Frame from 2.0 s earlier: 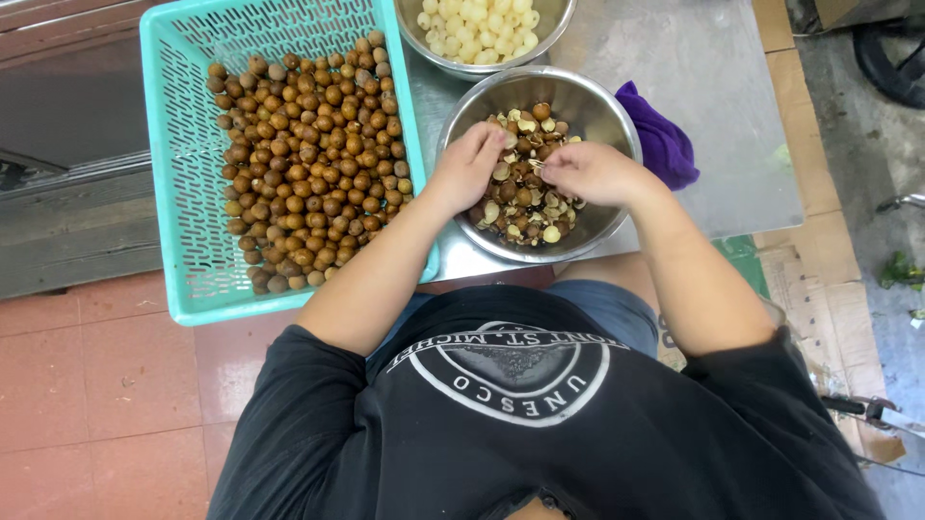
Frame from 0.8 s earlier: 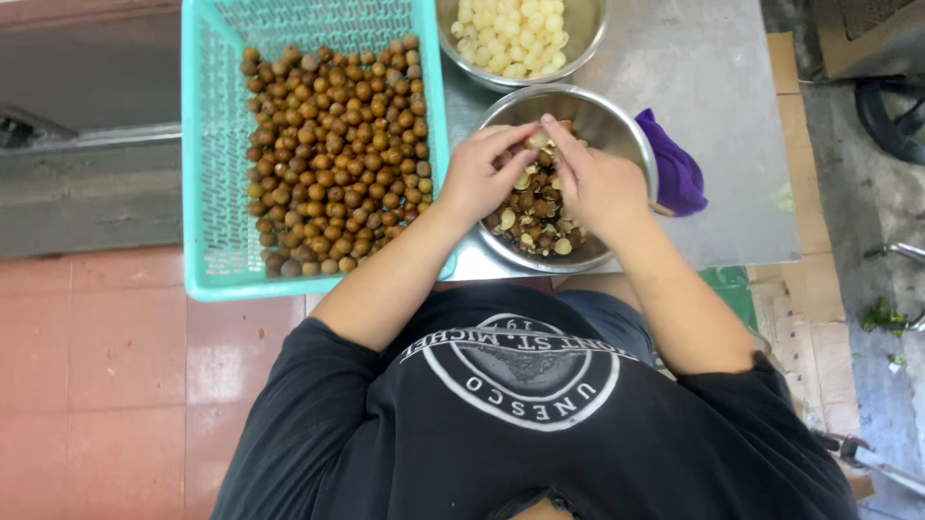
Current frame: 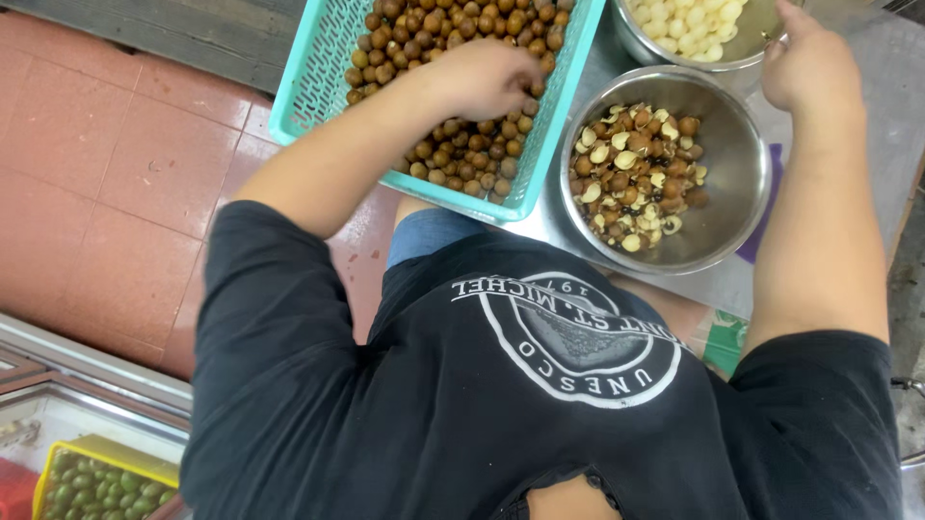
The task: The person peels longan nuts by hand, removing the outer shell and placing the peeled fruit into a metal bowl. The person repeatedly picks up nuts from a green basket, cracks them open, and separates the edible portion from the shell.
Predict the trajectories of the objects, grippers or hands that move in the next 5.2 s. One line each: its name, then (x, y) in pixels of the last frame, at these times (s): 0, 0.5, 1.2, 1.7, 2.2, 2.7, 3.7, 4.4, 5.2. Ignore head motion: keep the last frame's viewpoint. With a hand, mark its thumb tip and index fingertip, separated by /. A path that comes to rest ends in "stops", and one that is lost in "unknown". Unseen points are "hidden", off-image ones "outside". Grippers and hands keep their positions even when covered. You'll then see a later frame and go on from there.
wooden-handled pitting tool: (773, 38) (683, 115) (684, 144) (684, 169) (801, 259) (757, 251) hidden (666, 161) (660, 158)
longan fruit: hidden hidden hidden (640, 120) (655, 141) (645, 148) (643, 163) (642, 139) (641, 143)
left hand: (523, 102)/(539, 79) (498, 166)/(502, 155) (509, 118)/(518, 104) (629, 119)/(654, 98) (640, 138)/(664, 129) (633, 148)/(649, 145) (634, 151)/(630, 179) (632, 143)/(651, 122) (634, 152)/(651, 124)
right hand: (777, 35)/(787, 1) (674, 114)/(682, 72) (654, 160)/(644, 132) (676, 175)/(680, 127) (680, 184)/(679, 131) (664, 178)/(664, 138) (667, 167)/(660, 140) (663, 175)/(674, 161) (663, 167)/(661, 157)

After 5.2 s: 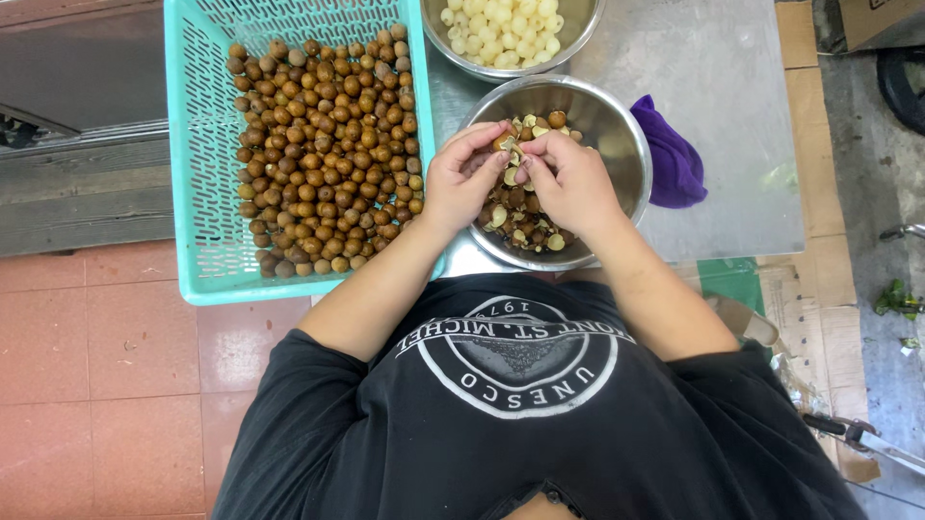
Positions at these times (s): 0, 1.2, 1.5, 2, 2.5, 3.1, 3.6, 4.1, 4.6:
wooden-handled pitting tool: (523, 155) (646, 186) (636, 212) (580, 189) (535, 170) (626, 178) (549, 149) (548, 145) (547, 158)
longan fruit: (504, 147) (504, 158) (515, 158) (519, 176) (519, 165) (523, 149) (511, 146) (528, 154) (502, 133)
left hand: (503, 157)/(504, 129) (492, 140)/(513, 159) (503, 152)/(501, 174) (515, 168)/(507, 191) (510, 153)/(515, 169) (515, 162)/(525, 137) (507, 155)/(514, 128) (514, 162)/(520, 140) (492, 141)/(499, 121)
right hand: (529, 160)/(524, 153) (524, 173)/(536, 168) (521, 179)/(527, 175) (529, 188)/(537, 207) (538, 180)/(537, 194) (531, 158)/(527, 146) (540, 154)/(547, 146) (539, 151)/(539, 144) (537, 165)/(548, 149)

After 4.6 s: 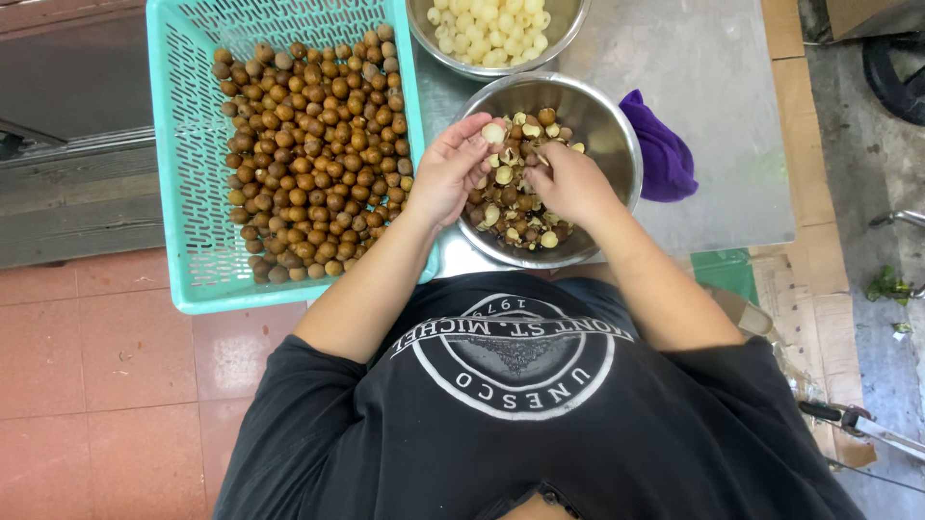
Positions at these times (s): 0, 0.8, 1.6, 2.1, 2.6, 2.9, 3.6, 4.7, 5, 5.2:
wooden-handled pitting tool: (539, 157) (609, 190) hidden hidden (565, 19) (580, 85) (545, 145) (539, 171) stops
longan fruit: (493, 133) (500, 160) (523, 122) (512, 138) hidden hidden hidden hidden hidden hidden
left hand: (483, 142)/(490, 121) (490, 152)/(492, 144) (487, 143)/(491, 125) (497, 139)/(512, 122) (522, 177)/(526, 151) (357, 153)/(361, 137) (396, 234)/(403, 205) (408, 249)/(400, 236) (353, 236)/(337, 218) (297, 147)/(293, 145)
right hand: (529, 164)/(540, 148) (522, 170)/(500, 141) (540, 138)/(525, 108) (531, 149)/(516, 122) (574, 35)/outside (572, 98)/(581, 49) (537, 163)/(534, 119) (531, 193)/(523, 151) (541, 197)/(532, 161) (543, 194)/(531, 162)

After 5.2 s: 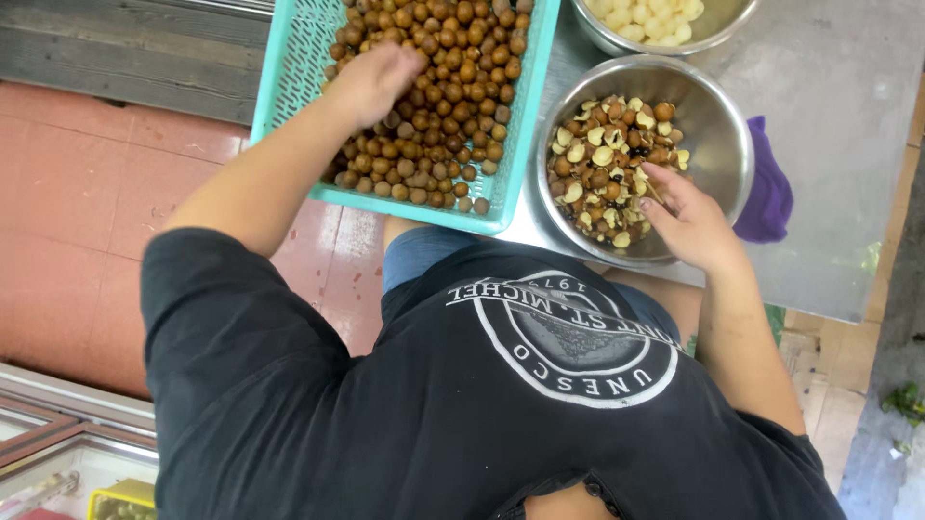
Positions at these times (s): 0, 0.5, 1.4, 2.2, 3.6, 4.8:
wooden-handled pitting tool: (652, 189) (648, 163) (808, 263) hidden (674, 149) (783, 241)
longan fruit: hidden (602, 97) (653, 150) (643, 164) (648, 139) (631, 158)
left hand: (418, 80)/(411, 78) (594, 98)/(619, 72) (637, 150)/(655, 132) (628, 174)/(648, 160) (633, 154)/(649, 119) (632, 131)/(636, 150)
right hand: (644, 206)/(643, 171) (652, 180)/(640, 156) (680, 185)/(674, 138) (695, 168)/(697, 143) (666, 164)/(669, 150) (656, 175)/(662, 169)

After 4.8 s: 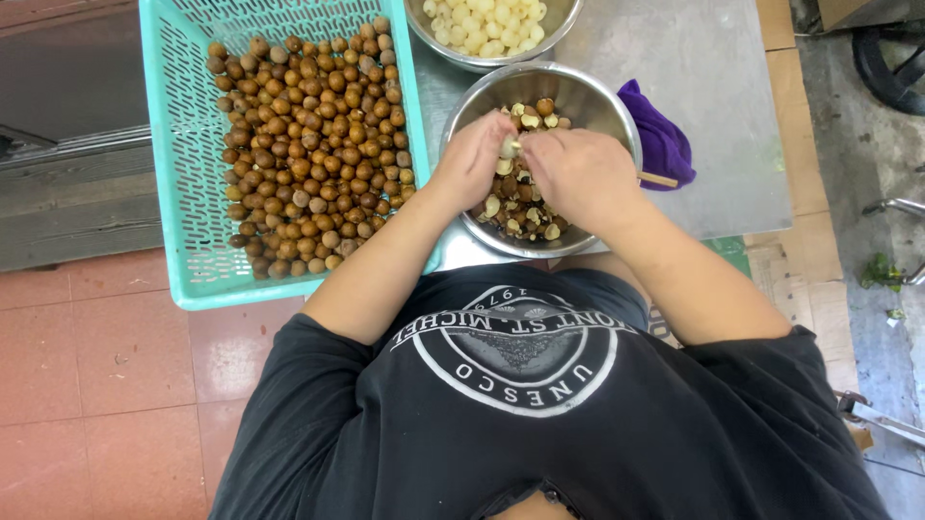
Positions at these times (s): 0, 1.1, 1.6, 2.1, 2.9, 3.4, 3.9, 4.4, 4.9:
wooden-handled pitting tool: (653, 179) (556, 133) (537, 118) (546, 134) hidden hidden hidden hidden hidden
longan fruit: (509, 147) (516, 132) (524, 136) (506, 107) (527, 129) outside hidden hidden hidden
left hand: (497, 124)/(513, 138) (507, 146)/(518, 121) (512, 141)/(523, 118) (503, 122)/(501, 87) (516, 121)/(530, 111) (486, 137)/(489, 127) (295, 246)/(302, 225) (346, 148)/(348, 136) (371, 99)/(369, 82)
right hand: (527, 158)/(530, 150) (545, 147)/(546, 134) (539, 125)/(541, 113) (540, 134)/(547, 121) (540, 143)/(525, 118) (578, 16)/outside (528, 105)/(524, 71) (509, 136)/(495, 108) (520, 156)/(503, 140)

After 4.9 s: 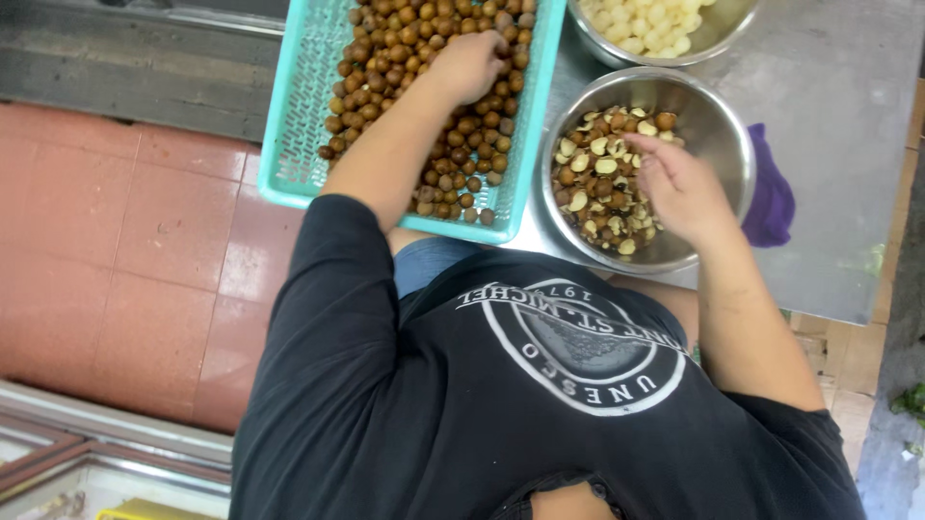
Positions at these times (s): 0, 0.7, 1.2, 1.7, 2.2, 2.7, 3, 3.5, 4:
wooden-handled pitting tool: hidden (809, 234) (758, 228) (703, 191) (659, 162) (651, 159) (750, 260) (647, 163) (641, 172)
longan fruit: hidden (637, 123) (642, 139) (632, 148) (636, 141) (634, 146) (619, 156) hidden hidden
left hand: (499, 61)/(503, 44) (628, 111)/(650, 117) (633, 123)/(652, 129) (627, 135)/(617, 166) (628, 137)/(650, 124) (634, 144)/(643, 141) (627, 130)/(607, 170) (627, 134)/(624, 166) (628, 132)/(625, 162)
right hand: (645, 166)/(630, 144) (668, 162)/(659, 107) (661, 160)/(662, 122) (662, 155)/(656, 131) (662, 180)/(669, 163) (657, 174)/(662, 162) (643, 188)/(650, 184) (659, 178)/(659, 174) (648, 185)/(643, 186)

